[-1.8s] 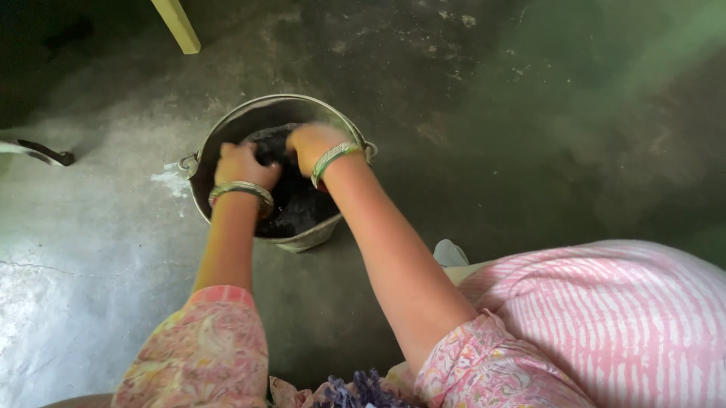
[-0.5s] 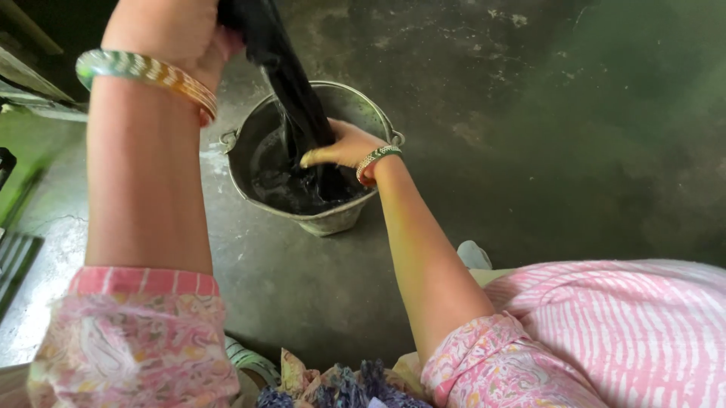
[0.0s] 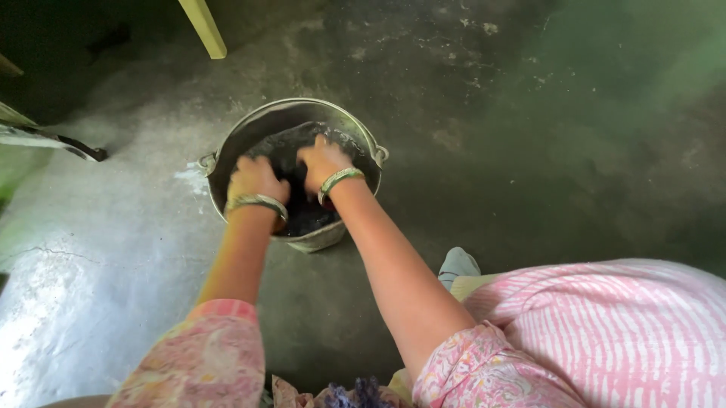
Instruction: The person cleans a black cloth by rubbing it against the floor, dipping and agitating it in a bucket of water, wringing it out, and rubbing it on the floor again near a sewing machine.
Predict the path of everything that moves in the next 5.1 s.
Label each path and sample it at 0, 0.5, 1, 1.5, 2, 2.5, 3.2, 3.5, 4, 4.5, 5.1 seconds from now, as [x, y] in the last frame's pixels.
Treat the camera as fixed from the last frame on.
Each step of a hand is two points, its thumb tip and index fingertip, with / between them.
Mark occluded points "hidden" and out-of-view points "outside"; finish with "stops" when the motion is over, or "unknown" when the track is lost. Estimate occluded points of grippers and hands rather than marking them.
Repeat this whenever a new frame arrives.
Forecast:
black cloth: [295, 190] [296, 195] [302, 122] [308, 121] [334, 147] [295, 137] [299, 120] [311, 156] [324, 177] [260, 197] [162, 226]
left hand: [284, 184]/[263, 169] [284, 198]/[264, 178] [327, 184]/[303, 139] [282, 126]/[273, 71] [326, 143]/[342, 110] [254, 99]/[300, 107] [309, 112]/[323, 118] [291, 160]/[336, 156] [337, 168]/[344, 152] [307, 199]/[315, 176] [150, 164]/[113, 161]
right hand: [314, 196]/[302, 165] [318, 175]/[306, 165] [288, 90]/[273, 54] [366, 72]/[358, 72] [342, 124]/[301, 131] [292, 82]/[300, 100] [261, 161]/[261, 155] [278, 187]/[271, 179] [276, 205]/[275, 195] [256, 213]/[247, 202] [224, 226]/[197, 211]

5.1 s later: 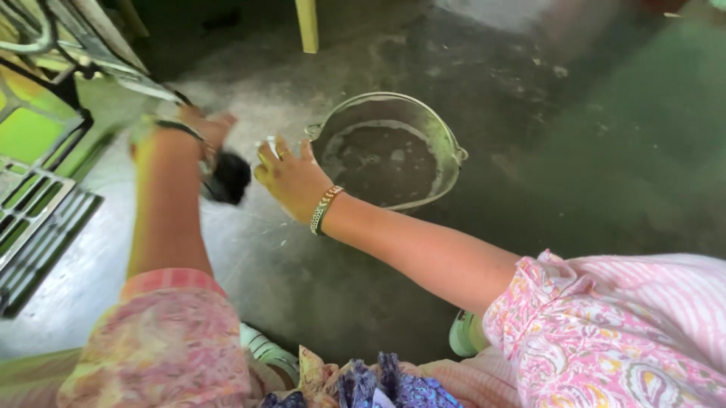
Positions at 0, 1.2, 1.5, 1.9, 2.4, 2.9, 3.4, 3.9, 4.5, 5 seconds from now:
black cloth: [227, 177] [239, 220] [239, 220] [239, 220] [239, 220] [239, 220] [239, 220] [229, 226] [201, 227] [188, 254]
metal bucket: [386, 153] [419, 88] [445, 69] [470, 69] [388, 94] stops
left hand: [233, 119]/[203, 113] [346, 119]/[349, 127] [391, 111]/[388, 101] [419, 103]/[410, 84] [324, 123]/[311, 98] [239, 162]/[220, 114] [235, 254]/[220, 219] [241, 265]/[236, 236] [198, 256]/[189, 236] [180, 279]/[176, 262]
right hand: [278, 186]/[259, 169] [376, 148]/[365, 126] [403, 112]/[390, 93] [421, 97]/[411, 71] [316, 118]/[298, 96] [259, 152]/[226, 139] [250, 238]/[226, 230] [251, 244]/[240, 239] [217, 242]/[193, 233] [207, 266]/[185, 255]

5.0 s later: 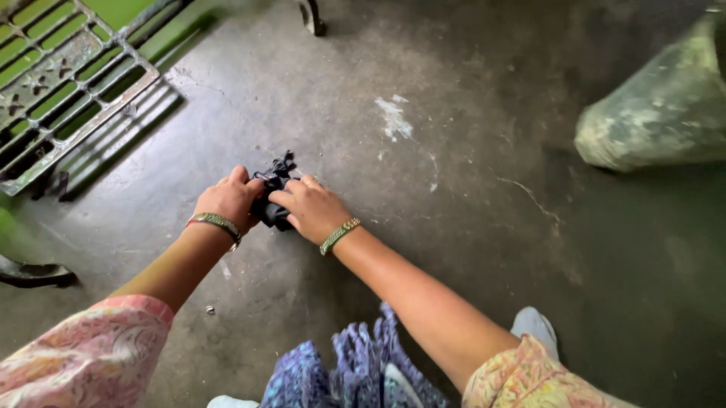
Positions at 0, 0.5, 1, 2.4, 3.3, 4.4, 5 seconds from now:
black cloth: [273, 195] [247, 258] [209, 253] [221, 238] [168, 197] [63, 103] [154, 134]
left hand: [256, 215]/[258, 195] [239, 255]/[224, 233] [201, 255]/[174, 252] [182, 234]/[180, 209] [110, 215]/[109, 191] outside [30, 145]/[29, 110]
right hand: [288, 218]/[271, 197] [271, 229]/[257, 215] [191, 227]/[176, 215] [237, 210]/[201, 188] [197, 117]/[201, 123] outside [228, 47]/[204, 17]

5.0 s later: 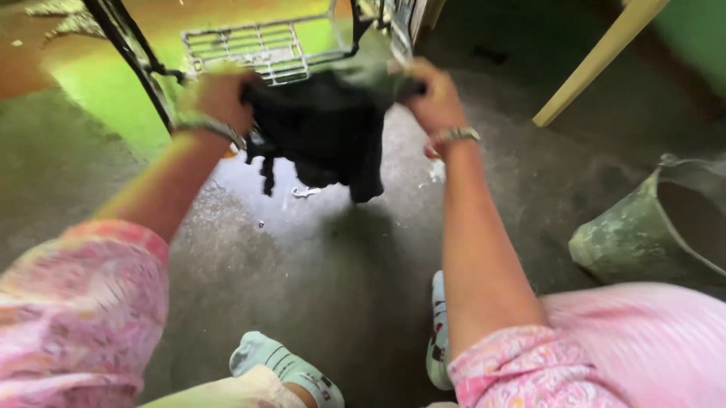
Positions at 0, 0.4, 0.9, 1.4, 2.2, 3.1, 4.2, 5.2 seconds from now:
black cloth: [323, 127] [342, 208] [372, 184] [370, 111] [378, 113] [274, 136] [317, 106] [398, 130]
left hand: [249, 103]/[261, 85] [332, 222]/[326, 189] [367, 174]/[368, 154] [360, 114]/[354, 93] [367, 125]/[368, 95] [262, 155]/[246, 138] [327, 107]/[302, 97] [364, 162]/[361, 144]
right hand: [399, 95]/[396, 75] [362, 200]/[364, 182] [371, 168]/[396, 160] [355, 83]/[368, 66] [373, 95]/[387, 79] [260, 139]/[258, 119] [334, 100]/[336, 95] [370, 150]/[396, 137]

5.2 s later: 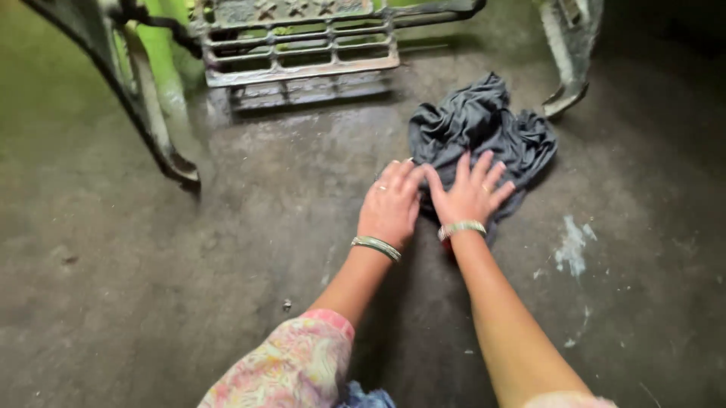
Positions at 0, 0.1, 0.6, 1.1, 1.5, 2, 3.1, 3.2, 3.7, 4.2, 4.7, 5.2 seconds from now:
black cloth: [476, 145] [462, 129] [244, 132] [282, 238] [261, 280] [410, 214] [348, 177] [393, 165] [548, 270] [408, 241] [500, 246] [435, 235]
left hand: [418, 201]/[419, 169] [385, 179]/[378, 148] [245, 174]/[228, 146] [251, 250]/[239, 222] [224, 308]/[209, 281] [401, 231]/[394, 198] [341, 172]/[331, 140] [389, 163]/[382, 133] [527, 282]/[528, 255] [392, 233]/[392, 211] [482, 261]/[491, 231] [393, 228]/[406, 199]
right hand: [429, 170]/[471, 152] [391, 151]/[433, 131] [236, 183]/[218, 150] [272, 292]/[260, 255] [234, 361]/[214, 322] [406, 250]/[407, 218] [351, 201]/[345, 180] [397, 189]/[395, 172] [523, 300]/[528, 274] [388, 265]/[388, 240] [497, 278]/[491, 252] [398, 253]/[407, 220]

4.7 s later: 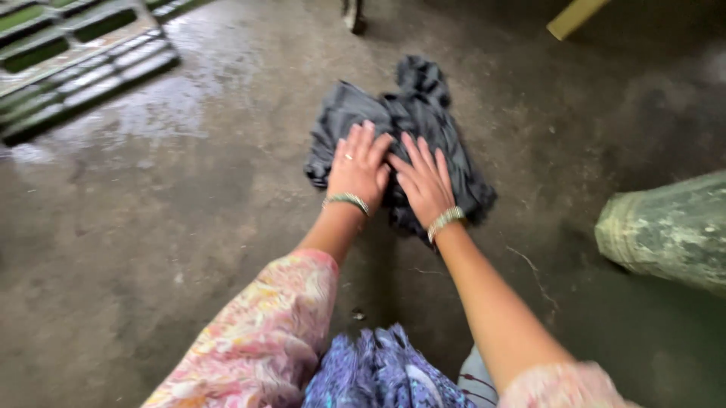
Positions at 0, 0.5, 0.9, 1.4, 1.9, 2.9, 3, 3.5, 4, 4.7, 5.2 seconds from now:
black cloth: [397, 147] [327, 155] [143, 117] [221, 271] [286, 328] [284, 150] [313, 137] [380, 230] [166, 279] [196, 389] [341, 345]
left hand: [386, 167]/[386, 136] [285, 162]/[286, 128] [103, 156]/[71, 127] [225, 332]/[196, 318] [234, 321]/[233, 327] [261, 172]/[238, 139] [292, 156]/[276, 119] [339, 253]/[340, 217] [109, 350]/[93, 315] outside/[205, 404] outside/[351, 391]
right hand: [401, 178]/[391, 156] [298, 185]/[294, 149] [138, 171]/[107, 142] [258, 331]/[224, 325] [267, 321]/[263, 317] [274, 179]/[256, 145] [305, 169]/[295, 131] [351, 258]/[349, 227] [146, 341]/[122, 313] outside [378, 337]/[363, 331]

